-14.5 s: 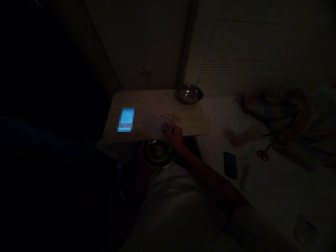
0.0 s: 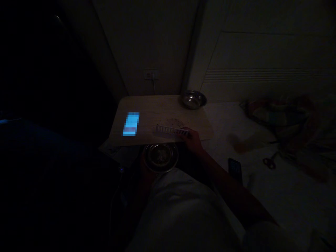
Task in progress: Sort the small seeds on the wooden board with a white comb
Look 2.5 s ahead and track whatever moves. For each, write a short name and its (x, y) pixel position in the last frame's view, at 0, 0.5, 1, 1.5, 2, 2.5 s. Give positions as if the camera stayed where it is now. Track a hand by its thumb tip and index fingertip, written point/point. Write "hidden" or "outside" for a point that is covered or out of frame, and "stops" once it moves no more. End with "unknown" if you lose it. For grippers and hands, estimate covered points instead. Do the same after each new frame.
white slotted comb: (172, 131) (170, 136) (168, 131) (173, 125) (171, 123) (168, 123)
right hand: (178, 135)/(178, 134) (178, 137)/(177, 136) (175, 135)/(175, 134) (180, 129)/(181, 127) (177, 126)/(177, 124) (175, 126)/(173, 123)

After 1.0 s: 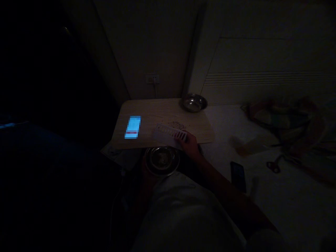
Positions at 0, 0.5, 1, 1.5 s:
white slotted comb: (170, 134) (174, 128) (172, 126) (169, 127)
right hand: (176, 139)/(176, 137) (181, 132)/(182, 130) (178, 129)/(178, 127) (176, 129)/(174, 127)

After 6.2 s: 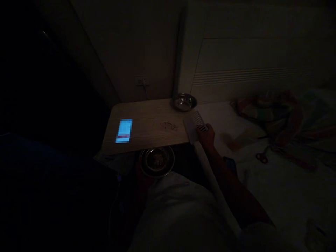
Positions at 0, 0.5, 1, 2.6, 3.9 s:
white slotted comb: (195, 126) (186, 125) (176, 123) (172, 121) (162, 119)
round steel bowl with seeds: hidden (158, 161) (158, 161) hidden (170, 161)
pile of small seeds: (170, 127) (170, 127) (165, 126) hidden (160, 123)
right hand: (197, 129)/(201, 129) (186, 129)/(188, 128) (175, 127)/(178, 126) (179, 124)/(174, 121) (170, 120)/(164, 118)

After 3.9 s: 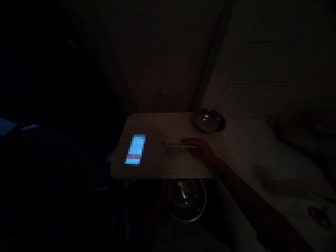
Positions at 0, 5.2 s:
white slotted comb: (181, 145) (209, 161)
right hand: (190, 148)/(184, 144) (216, 165)/(214, 162)

